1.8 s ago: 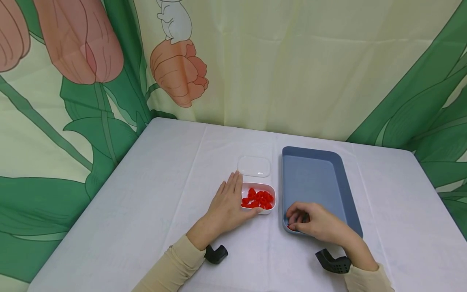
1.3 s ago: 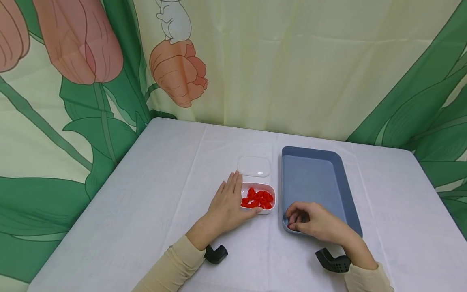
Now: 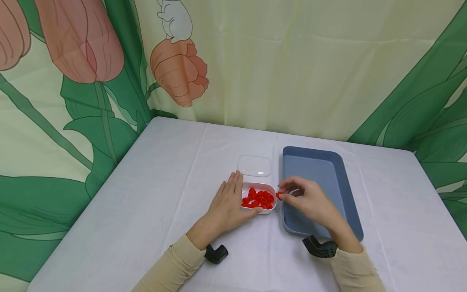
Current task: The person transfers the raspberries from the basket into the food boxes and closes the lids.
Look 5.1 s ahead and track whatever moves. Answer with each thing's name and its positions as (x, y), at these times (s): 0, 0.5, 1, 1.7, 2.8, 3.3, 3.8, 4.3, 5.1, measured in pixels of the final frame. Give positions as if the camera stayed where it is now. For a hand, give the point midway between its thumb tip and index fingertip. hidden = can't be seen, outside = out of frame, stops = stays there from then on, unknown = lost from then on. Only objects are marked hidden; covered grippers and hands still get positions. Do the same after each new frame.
red raspberry: (279, 195) (266, 193) (252, 191) hidden hidden hidden hidden hidden hidden
right hand: (282, 194) (268, 190) (254, 188) (260, 181) (276, 157) (272, 155) (267, 161) (264, 160) (271, 147)

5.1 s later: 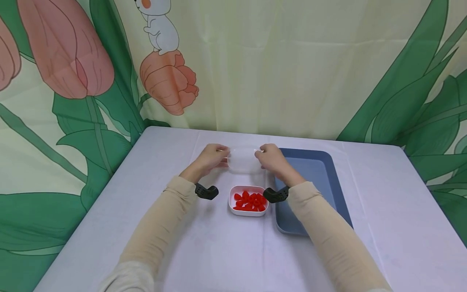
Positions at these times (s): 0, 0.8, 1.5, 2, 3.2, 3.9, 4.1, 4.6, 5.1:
clear plastic food box lid: (244, 161) (244, 160) (246, 165) (248, 174) (249, 195) (249, 198) stops
left hand: (232, 151) (230, 156) (233, 165) (234, 175) (235, 198) (238, 205) (243, 203) (248, 200) (247, 200)
right hand: (261, 150) (259, 154) (264, 163) (267, 176) (266, 204) (261, 211) (260, 210) (256, 201) (254, 203)

